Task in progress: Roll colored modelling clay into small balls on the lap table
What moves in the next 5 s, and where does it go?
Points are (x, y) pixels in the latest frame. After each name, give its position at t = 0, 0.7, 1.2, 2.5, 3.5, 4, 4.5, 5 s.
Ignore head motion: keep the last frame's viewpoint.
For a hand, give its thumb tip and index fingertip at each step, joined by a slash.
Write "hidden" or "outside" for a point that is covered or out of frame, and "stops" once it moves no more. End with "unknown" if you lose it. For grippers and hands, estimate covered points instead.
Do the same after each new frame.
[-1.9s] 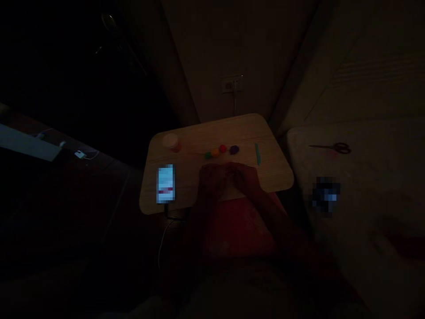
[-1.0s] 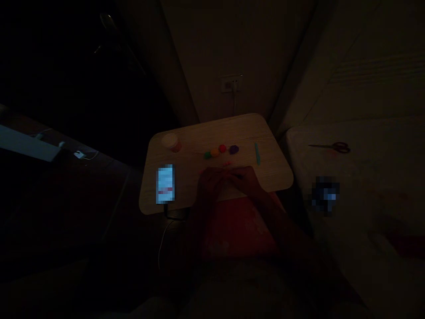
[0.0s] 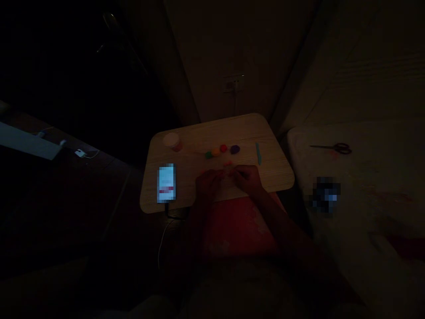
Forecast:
left hand: (222, 174)/(226, 174) (224, 175)/(226, 175) (225, 175)/(223, 177) (218, 172)/(224, 171) (216, 171)/(218, 176) (218, 172)/(225, 174) (225, 177)/(223, 179) (218, 172)/(221, 180)

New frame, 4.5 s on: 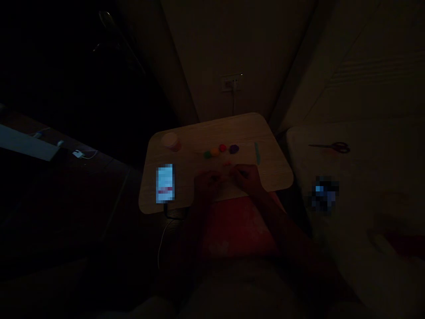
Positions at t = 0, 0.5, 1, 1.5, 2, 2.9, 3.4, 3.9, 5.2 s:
left hand: (224, 177)/(222, 179) (217, 172)/(220, 180) (216, 170)/(219, 166) (216, 171)/(222, 169) (219, 173)/(224, 173) (215, 172)/(220, 181) (218, 171)/(221, 166) (222, 175)/(224, 177) (224, 176)/(225, 178)

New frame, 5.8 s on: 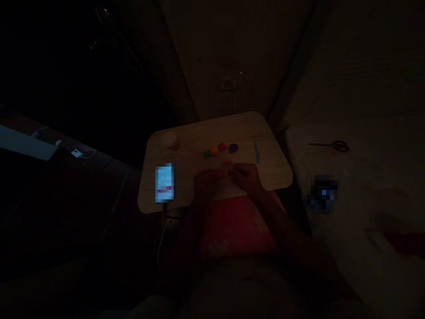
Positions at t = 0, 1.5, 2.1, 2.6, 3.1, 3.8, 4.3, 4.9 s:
left hand: (220, 173)/(224, 178) (216, 170)/(215, 178) (218, 171)/(223, 175) (219, 173)/(222, 178) (217, 170)/(221, 166) (222, 174)/(221, 179) (221, 172)/(220, 166) (222, 174)/(223, 175)

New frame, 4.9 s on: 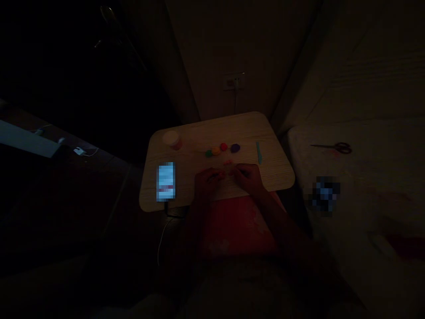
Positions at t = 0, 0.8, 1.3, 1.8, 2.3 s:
right hand: (233, 169)/(230, 176) (227, 176)/(221, 173) (227, 172)/(230, 176) (233, 167)/(224, 164) (235, 168)/(225, 164)

